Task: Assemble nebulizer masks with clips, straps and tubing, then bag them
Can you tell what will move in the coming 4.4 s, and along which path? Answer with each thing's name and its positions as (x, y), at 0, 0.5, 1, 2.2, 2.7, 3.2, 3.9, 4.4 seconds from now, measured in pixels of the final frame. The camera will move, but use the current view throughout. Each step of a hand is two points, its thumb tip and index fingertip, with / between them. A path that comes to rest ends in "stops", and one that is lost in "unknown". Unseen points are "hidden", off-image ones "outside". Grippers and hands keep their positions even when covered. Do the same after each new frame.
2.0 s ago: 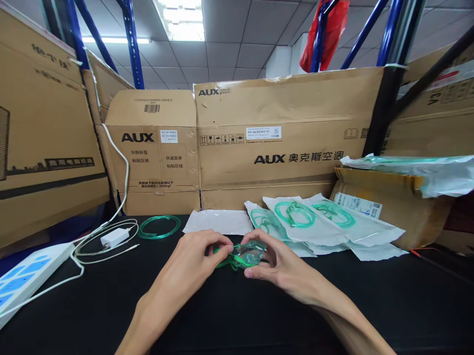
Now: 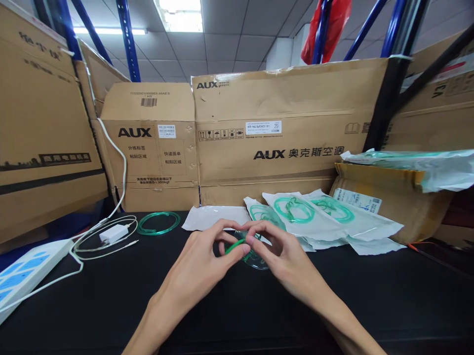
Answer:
clear nebulizer mask: (254, 254) (253, 254) (240, 246) (237, 254) (244, 251) (249, 242) hidden hidden
green elastic strap: (236, 246) (233, 248) (229, 240) (234, 231) (236, 240) (242, 243) hidden hidden
left hand: (247, 246)/(247, 232) (242, 246)/(245, 239) (229, 242)/(234, 241) (233, 233)/(230, 238) (235, 228)/(233, 215) (235, 241)/(238, 239) (223, 225)/(222, 223) (197, 205)/(194, 203)
right hand: (246, 237)/(248, 243) (246, 237)/(245, 242) (250, 234)/(255, 237) (250, 234)/(253, 233) (238, 241)/(242, 225) (240, 250)/(238, 234) (182, 270)/(176, 232) (126, 257)/(135, 247)

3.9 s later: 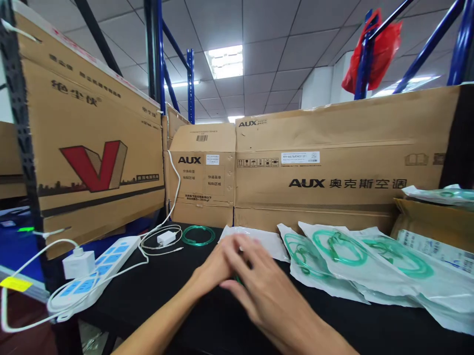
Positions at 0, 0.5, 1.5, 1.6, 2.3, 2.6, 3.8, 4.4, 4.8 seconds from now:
clear nebulizer mask: hidden hidden (290, 304) (311, 293) (287, 292) (288, 290) (285, 288) (284, 284) (284, 280)
green elastic strap: hidden hidden (264, 294) (281, 299) (268, 295) (269, 293) (272, 292) hidden hidden
coiled green tubing: (198, 235) (195, 234) (223, 284) (225, 287) (255, 302) (253, 295) stops
left hand: (258, 248)/(257, 247) (232, 225)/(229, 224) (242, 311)/(242, 297) (245, 316)/(245, 304) (258, 289)/(258, 287) (260, 285)/(260, 284) (263, 281)/(262, 276) (270, 289)/(267, 277) (264, 276)/(266, 273)
right hand: (225, 280)/(222, 246) (182, 259)/(187, 253) (286, 307)/(281, 288) (306, 294)/(301, 277) (280, 293)/(274, 272) (277, 290)/(271, 276) (286, 301)/(271, 278) (274, 294)/(265, 268) (268, 276)/(266, 266)

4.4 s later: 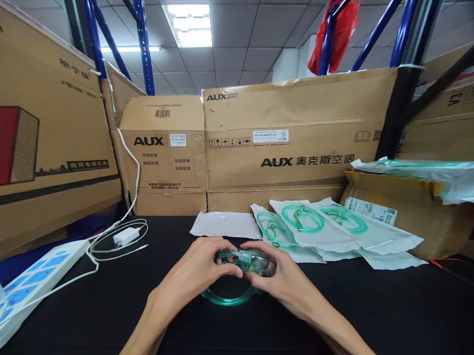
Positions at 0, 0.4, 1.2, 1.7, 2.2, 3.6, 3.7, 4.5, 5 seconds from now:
green elastic strap: hidden hidden (257, 284) (253, 280) (257, 282) (245, 273) (245, 272) (250, 278) (252, 284)
left hand: (243, 271)/(241, 259) (237, 259)/(239, 256) (234, 256)/(239, 249) (236, 252)/(240, 248) (232, 248)/(242, 255) (237, 255)/(243, 268) (237, 254)/(243, 265) (231, 249)/(240, 258) (234, 255)/(240, 265)
right hand: (247, 275)/(238, 251) (241, 259)/(239, 249) (241, 263)/(238, 253) (245, 255)/(248, 267) (249, 257)/(253, 271) (250, 265)/(245, 251) (250, 263)/(246, 248) (244, 256)/(245, 266) (245, 262)/(248, 271)

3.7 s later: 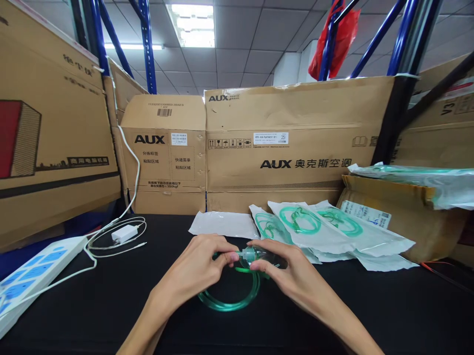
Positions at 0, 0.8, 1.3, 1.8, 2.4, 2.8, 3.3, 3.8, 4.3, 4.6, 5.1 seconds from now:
clear nebulizer mask: (261, 258) (255, 260) (256, 263) (255, 258) (255, 261) (255, 259) (256, 259) (253, 268) stops
green elastic strap: (244, 270) (248, 276) (250, 282) (250, 277) (251, 279) (250, 278) (249, 278) (242, 279) (241, 277) (237, 279) (238, 285)
left hand: (236, 252)/(242, 263) (230, 248)/(238, 257) (232, 254)/(239, 263) (235, 250)/(241, 251) (234, 248)/(241, 254) (232, 247)/(240, 254) (228, 250)/(237, 258) (233, 268)/(232, 282) (233, 263)/(232, 281) (229, 261)/(231, 278) (227, 259)/(227, 278)
right hand: (248, 261)/(244, 247) (242, 254)/(243, 264) (244, 260)/(246, 270) (246, 252)/(253, 272) (247, 257)/(253, 272) (247, 257)/(250, 267) (245, 259)/(240, 254) (246, 276)/(239, 253) (245, 273)/(239, 261) (245, 272)/(239, 263) (240, 271)/(236, 261)

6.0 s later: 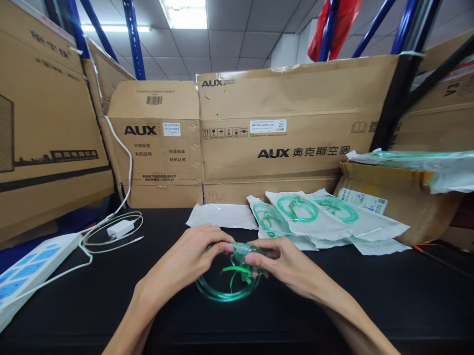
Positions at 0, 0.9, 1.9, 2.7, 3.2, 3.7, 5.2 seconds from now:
left hand: (230, 243)/(236, 247) (227, 248)/(230, 261) (230, 250)/(233, 262) (229, 250)/(230, 268) (228, 248)/(236, 264) (236, 246)/(241, 248) (236, 242)/(239, 251)
right hand: (242, 257)/(242, 266) (244, 262)/(243, 271) (245, 262)/(240, 256) (250, 260)/(242, 251) (247, 256)/(242, 256) (246, 252)/(245, 254) (249, 249)/(256, 264)

